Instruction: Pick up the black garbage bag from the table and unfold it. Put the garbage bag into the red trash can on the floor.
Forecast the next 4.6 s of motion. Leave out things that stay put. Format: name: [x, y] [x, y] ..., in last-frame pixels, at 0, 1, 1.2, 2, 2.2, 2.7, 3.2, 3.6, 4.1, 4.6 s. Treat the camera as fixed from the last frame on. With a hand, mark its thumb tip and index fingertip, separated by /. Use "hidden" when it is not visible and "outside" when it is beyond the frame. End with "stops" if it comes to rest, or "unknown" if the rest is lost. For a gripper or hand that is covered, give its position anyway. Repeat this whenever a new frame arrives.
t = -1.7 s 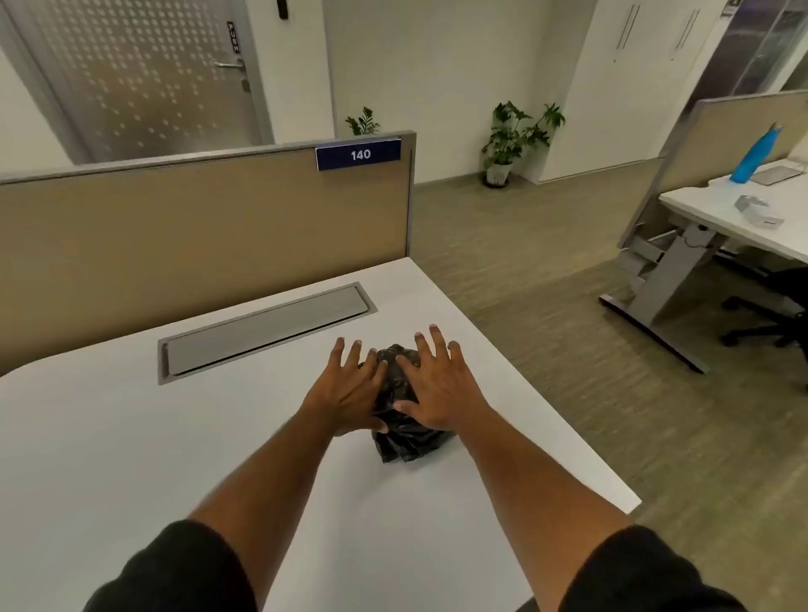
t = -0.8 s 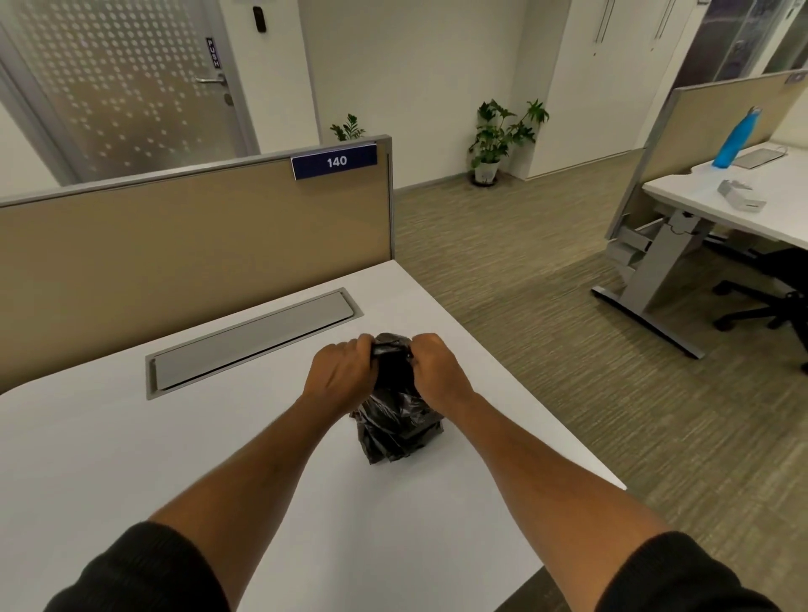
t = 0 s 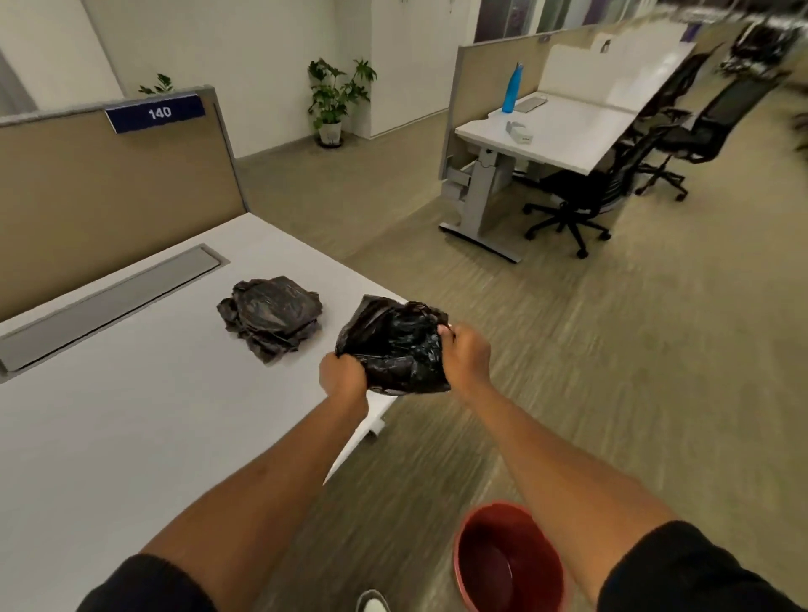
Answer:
black garbage bag: [395, 346] [562, 495] [589, 507] [632, 528] [627, 557] [597, 557] [565, 551] [595, 549] [547, 555] [526, 565]
left hand: [345, 365]/[352, 353] [444, 397]/[460, 394] [490, 418]/[493, 419] [603, 523]/[615, 531] [604, 535]/[642, 543] [552, 522]/[591, 530] [528, 516]/[563, 526] [493, 508]/[511, 512] [478, 535]/[492, 522] [478, 510]/[485, 506]
right hand: [443, 325]/[446, 335] [661, 564]/[640, 550] [683, 506]/[668, 496] [660, 514]/[697, 466] [653, 528]/[658, 514] [668, 570]/[687, 535] [660, 552]/[649, 546] [656, 578]/[653, 576] outside/[588, 594] [575, 549]/[568, 546]

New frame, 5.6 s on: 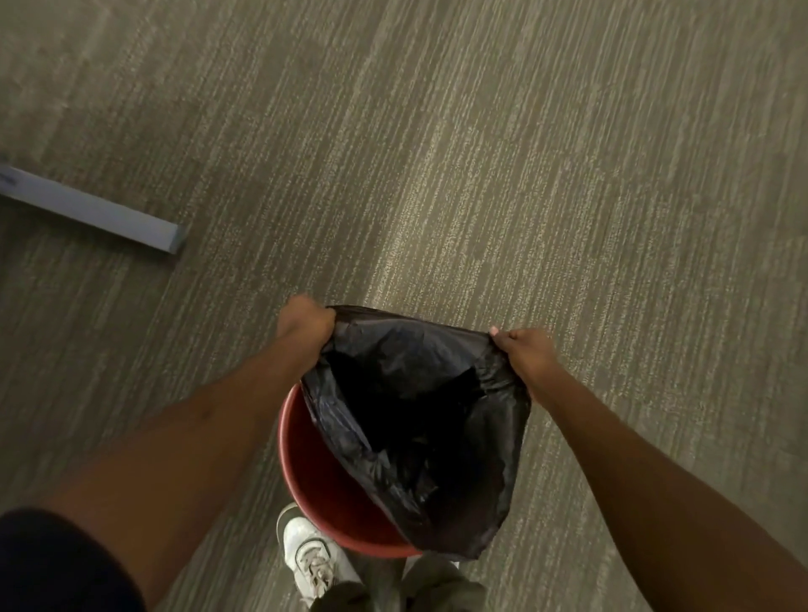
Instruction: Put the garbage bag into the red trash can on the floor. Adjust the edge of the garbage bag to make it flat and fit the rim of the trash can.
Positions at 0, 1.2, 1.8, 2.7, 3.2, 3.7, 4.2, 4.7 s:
black garbage bag: [417, 423] [392, 440] [391, 450] [395, 438] [399, 436] [397, 440] [398, 427] [399, 433]
left hand: [329, 316]/[323, 322] [288, 442]/[288, 450] [303, 479]/[310, 465] [267, 460]/[287, 459] [271, 445]/[299, 453] [306, 558]/[309, 514] [294, 466]/[302, 453] [295, 383]/[298, 389]
right hand: [488, 329]/[499, 355] [515, 494]/[517, 492] [466, 456]/[457, 443] [462, 561]/[456, 528] [443, 551]/[437, 524] [420, 587]/[417, 545] [432, 545]/[435, 511] [517, 431]/[507, 430]

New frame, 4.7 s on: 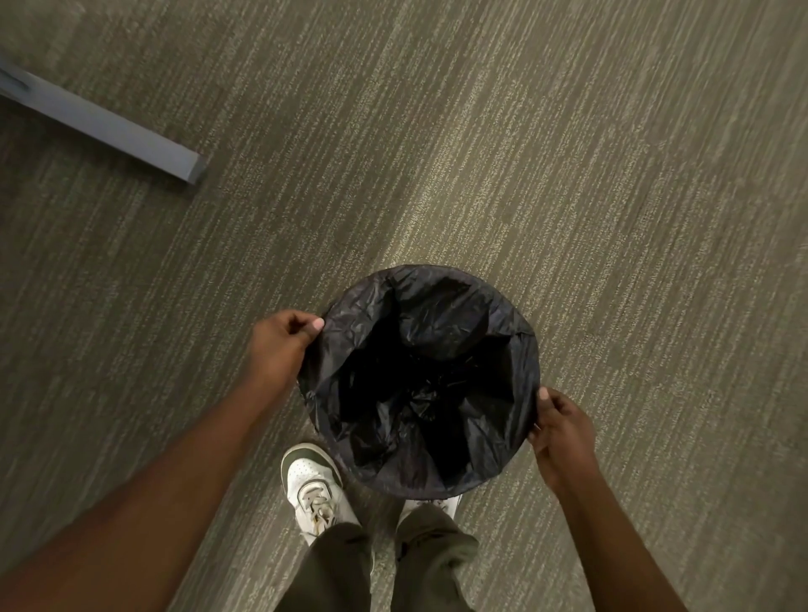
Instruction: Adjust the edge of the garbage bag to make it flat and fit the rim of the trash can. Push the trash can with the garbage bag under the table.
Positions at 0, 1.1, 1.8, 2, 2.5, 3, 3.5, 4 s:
black garbage bag: [420, 381] [432, 381] [426, 382] [422, 385] [423, 387] [311, 358] [146, 321] [92, 327]
red trash can: [422, 382] [422, 382] [422, 382] [422, 382] [415, 393] [289, 369] [111, 332] [54, 339]
left hand: [319, 322]/[323, 327] [333, 331]/[328, 340] [328, 330]/[325, 335] [333, 335]/[314, 328] [331, 407]/[308, 373] [228, 405]/[188, 369] [81, 397]/[19, 375] [43, 395]/outside
right hand: [538, 392]/[527, 390] [372, 401]/[386, 410] [432, 327]/[427, 337] [449, 347]/[442, 338] [517, 386]/[520, 346] [401, 324]/[400, 294] [217, 253]/[209, 222] [154, 244]/[145, 222]

